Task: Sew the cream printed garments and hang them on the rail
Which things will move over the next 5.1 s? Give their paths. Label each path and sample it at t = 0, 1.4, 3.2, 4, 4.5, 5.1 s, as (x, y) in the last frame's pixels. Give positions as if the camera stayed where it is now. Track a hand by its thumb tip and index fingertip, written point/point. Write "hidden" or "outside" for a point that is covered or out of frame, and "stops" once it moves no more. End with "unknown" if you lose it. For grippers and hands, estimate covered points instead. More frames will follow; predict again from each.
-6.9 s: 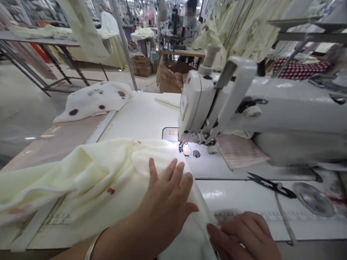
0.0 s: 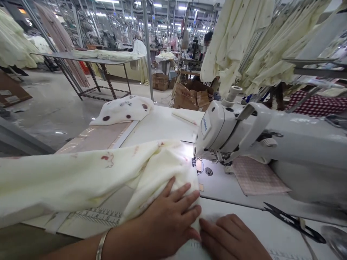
cream printed garment: (119, 177) (94, 186) (89, 190) (91, 193) (96, 191) (94, 195)

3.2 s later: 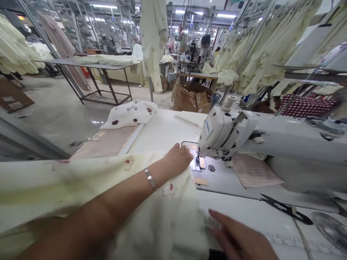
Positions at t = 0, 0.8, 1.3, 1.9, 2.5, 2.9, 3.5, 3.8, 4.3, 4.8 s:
cream printed garment: (111, 184) (115, 186) (118, 184) (117, 187) (119, 177) (122, 176) (128, 173) (131, 171) (130, 170) (128, 152)
left hand: (182, 157)/(185, 163) (191, 172)/(188, 175) (192, 171)/(188, 173) (196, 175)/(197, 172) (201, 185)/(199, 168) (201, 183)/(200, 166) (199, 174)/(197, 175) (197, 169)/(196, 170) (193, 156)/(196, 154) (201, 142)/(198, 142)

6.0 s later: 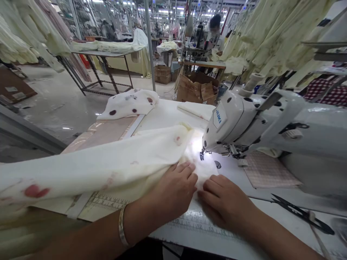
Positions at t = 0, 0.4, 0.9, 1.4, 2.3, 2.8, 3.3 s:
cream printed garment: (119, 165) (124, 160) (129, 157) (131, 157) (132, 154) (132, 155) (131, 177)
left hand: (196, 187)/(196, 185) (197, 166)/(204, 154) (198, 160)/(204, 152) (200, 165)/(198, 166) (206, 164)/(202, 171) (199, 148)/(196, 155) (195, 173)/(194, 172)
right hand: (205, 197)/(203, 201) (208, 177)/(206, 174) (207, 170)/(202, 168) (208, 175)/(203, 175) (220, 162)/(216, 163) (217, 161)/(214, 158) (207, 187)/(200, 184)

